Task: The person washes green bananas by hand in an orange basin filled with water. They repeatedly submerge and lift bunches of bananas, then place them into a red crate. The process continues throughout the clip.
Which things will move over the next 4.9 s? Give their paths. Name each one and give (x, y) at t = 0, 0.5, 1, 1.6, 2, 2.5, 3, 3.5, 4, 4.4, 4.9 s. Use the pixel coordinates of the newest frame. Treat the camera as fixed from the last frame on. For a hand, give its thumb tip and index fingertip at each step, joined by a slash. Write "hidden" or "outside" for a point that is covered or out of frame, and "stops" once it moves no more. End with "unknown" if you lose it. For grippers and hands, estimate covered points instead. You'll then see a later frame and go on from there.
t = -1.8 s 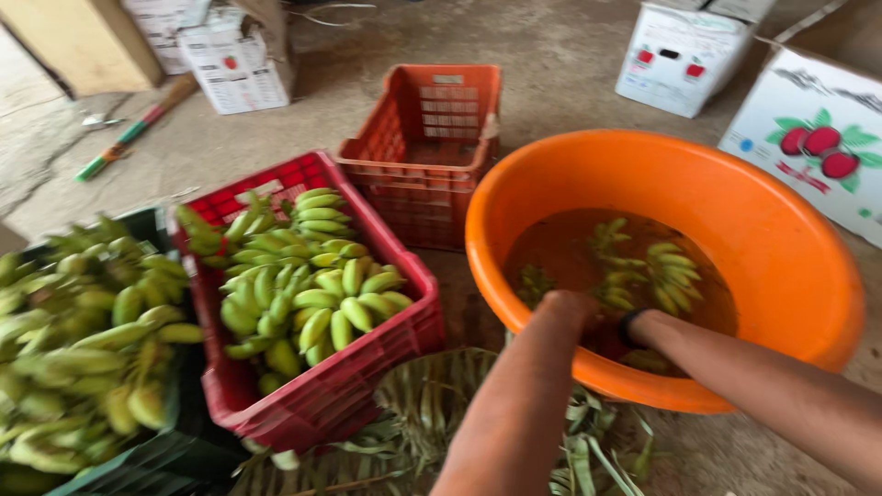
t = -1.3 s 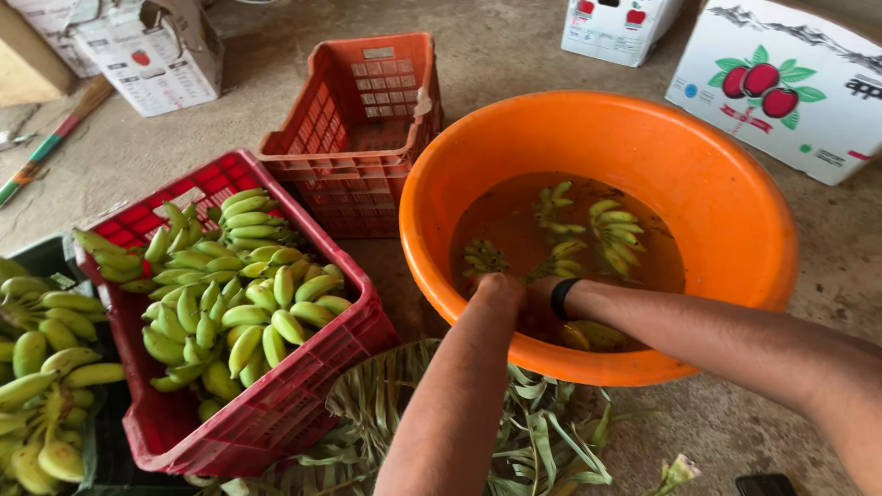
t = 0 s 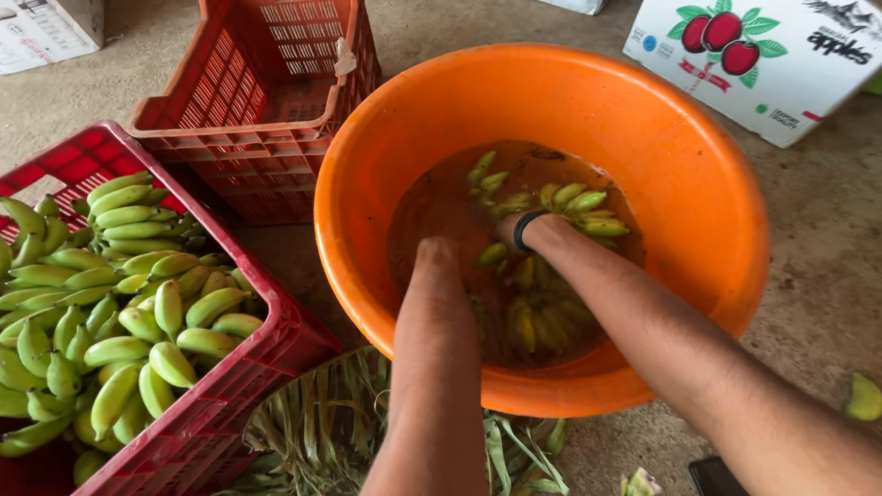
small green banana bunch: hidden hidden (487, 235) (422, 191) (213, 157) (23, 250) (4, 248) stops
plump green banana bunch: (576, 212) (592, 237) (536, 197) (485, 143) (304, 100) (61, 164) (92, 222) stops
wide green banana bunch: (540, 321) (540, 321) (540, 321) (540, 321) (540, 321) (540, 321) (540, 321) (540, 321) (540, 321) (540, 321) (543, 301)
fanned green banana bunch: hidden hidden (607, 286) (607, 286) (607, 286) (607, 286) (607, 286) (607, 286) (607, 286) (579, 241) (583, 277)
left hand: (470, 252)/(465, 248) (516, 297)/(512, 290) (486, 219)/(480, 220) (420, 181)/(394, 173) (141, 162)/(131, 154) outside (91, 273)/(44, 255) (475, 184)/(454, 170) (514, 252)/(507, 243) (522, 273)/(514, 267) (527, 287)/(518, 282)
right hand: (503, 276)/(513, 247) (535, 295)/(530, 250) (531, 205)/(561, 203) (475, 147)/(520, 144) (284, 108)/(315, 110) (70, 177)/(78, 163) (334, 112)/(332, 117) (631, 263)/(631, 245) (582, 235)/(571, 226) (560, 231)/(564, 222) (556, 249)/(556, 241)

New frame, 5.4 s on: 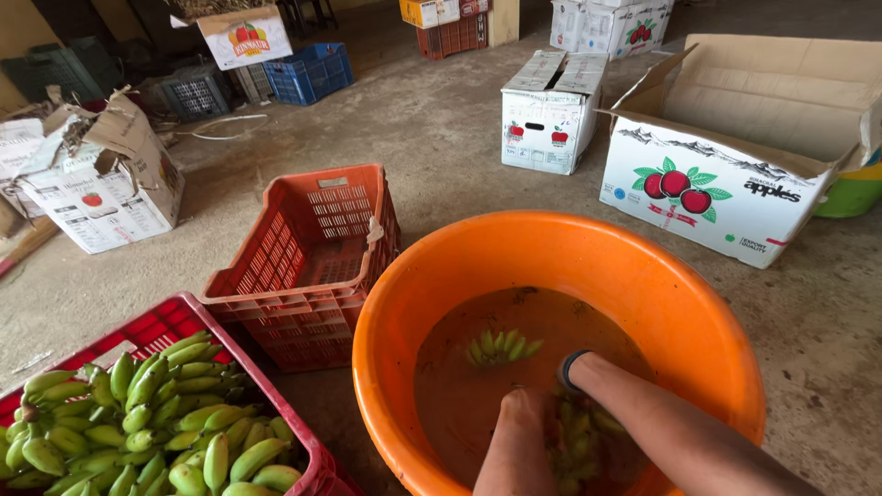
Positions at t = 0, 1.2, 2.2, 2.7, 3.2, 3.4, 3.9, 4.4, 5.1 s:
wide green banana bunch: (568, 448) (443, 329) outside outside outside stops
fanned green banana bunch: (595, 416) (536, 321) outside outside stops
small green banana bunch: (502, 346) (502, 346) (502, 346) (502, 346) (496, 366) (487, 369) (499, 381) (439, 329) (58, 468)
left hand: (554, 451)/(543, 446) (419, 306)/(421, 302) outside (225, 390)/(215, 395) (471, 396)/(457, 379) (453, 377)/(450, 368) (445, 369)/(444, 361) (427, 321)/(442, 327) (51, 445)/(135, 434)
right hand: (556, 389)/(552, 382) (543, 291)/(554, 295) (205, 425)/(210, 429) (462, 301)/(464, 301) (510, 382)/(507, 358) (487, 393)/(477, 364) (490, 396)/(473, 359) (434, 303)/(436, 275) (524, 411)/(509, 372)

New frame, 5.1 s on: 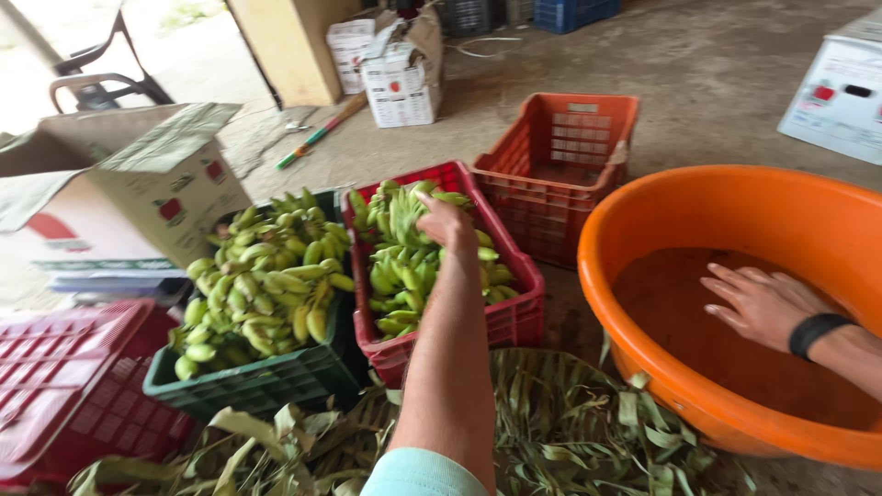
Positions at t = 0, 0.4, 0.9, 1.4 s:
left hand: (419, 192)/(447, 209) (593, 176)/(583, 152) (512, 221)/(497, 201) (599, 229)/(598, 213)
right hand: (718, 312)/(715, 280) (657, 261)/(656, 242) (526, 243)/(516, 230) (572, 286)/(571, 275)

